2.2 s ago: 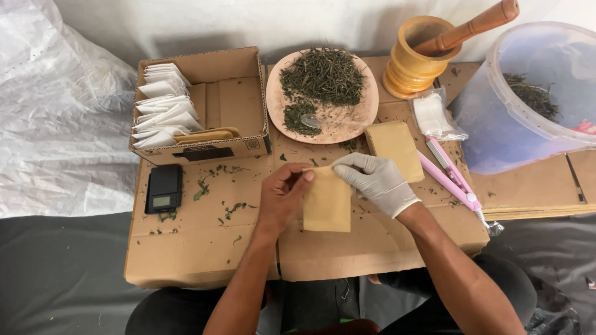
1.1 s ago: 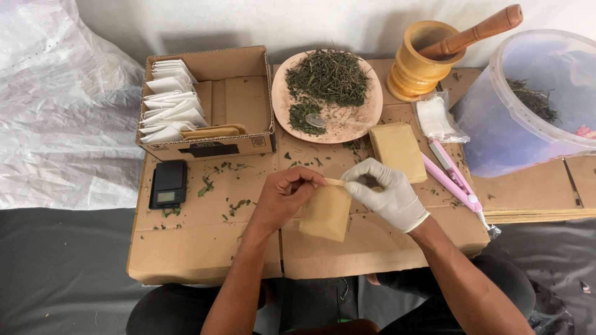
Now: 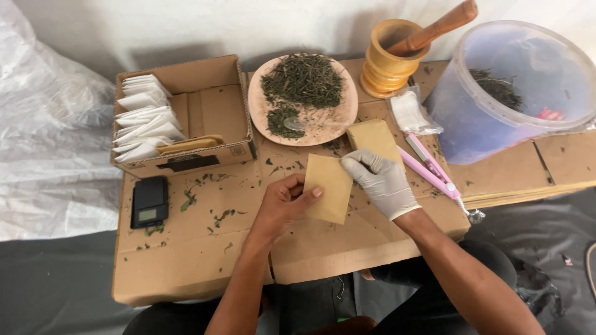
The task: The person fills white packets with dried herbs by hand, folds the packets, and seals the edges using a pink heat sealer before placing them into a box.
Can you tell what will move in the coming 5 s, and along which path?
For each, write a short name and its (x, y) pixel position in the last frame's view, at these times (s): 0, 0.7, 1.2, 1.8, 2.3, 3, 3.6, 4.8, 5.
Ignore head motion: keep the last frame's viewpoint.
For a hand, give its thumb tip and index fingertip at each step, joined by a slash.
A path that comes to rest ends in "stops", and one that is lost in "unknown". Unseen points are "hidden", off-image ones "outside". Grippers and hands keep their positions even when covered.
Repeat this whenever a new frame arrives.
brown paper packet: (328, 189) (313, 175) (315, 177) (320, 190) (322, 189) (304, 200) (301, 192) (300, 182) (299, 182)
pink heat sealer: (431, 171) (429, 164) (474, 154) (349, 175) (347, 174) (326, 181) (321, 178) (321, 166) (320, 165)
left hand: (325, 188)/(323, 181) (305, 177)/(309, 170) (306, 181)/(307, 177) (313, 188)/(314, 181) (312, 190)/(314, 182) (307, 183)/(304, 169) (301, 179)/(300, 166) (282, 168)/(287, 160) (281, 168)/(287, 160)
right hand: (342, 159)/(343, 162) (423, 174)/(433, 154) (469, 174)/(474, 141) (337, 192)/(339, 159) (341, 186)/(342, 162) (318, 194)/(316, 174) (313, 188)/(311, 172) (315, 172)/(315, 156) (312, 174)/(313, 156)

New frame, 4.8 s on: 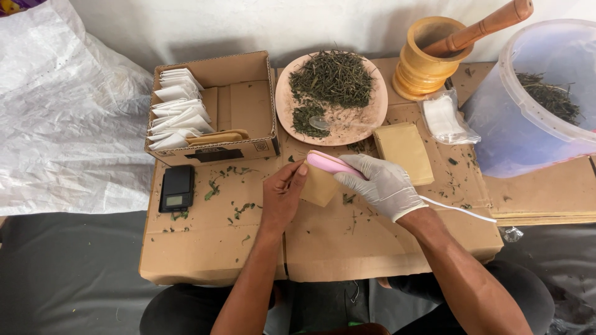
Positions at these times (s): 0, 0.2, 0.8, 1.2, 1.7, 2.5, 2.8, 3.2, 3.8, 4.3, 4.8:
left hand: (304, 168)/(309, 160) (303, 168)/(309, 161) (300, 166)/(307, 158) (300, 165)/(308, 160) (303, 166)/(310, 161) (314, 172)/(309, 148) (314, 172)/(314, 154) (313, 170)/(316, 153) (312, 168)/(318, 150) (311, 168)/(317, 150) (312, 171)/(312, 152)

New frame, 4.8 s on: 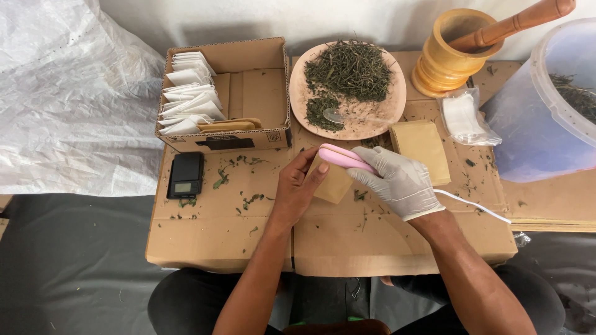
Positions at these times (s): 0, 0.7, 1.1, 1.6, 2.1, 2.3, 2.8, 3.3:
left hand: (328, 166)/(328, 146) (316, 157)/(331, 157) (317, 157)/(331, 157) (322, 161)/(329, 159) (332, 166)/(332, 162) (336, 175)/(333, 179) (334, 174)/(331, 182) (332, 169)/(330, 183)

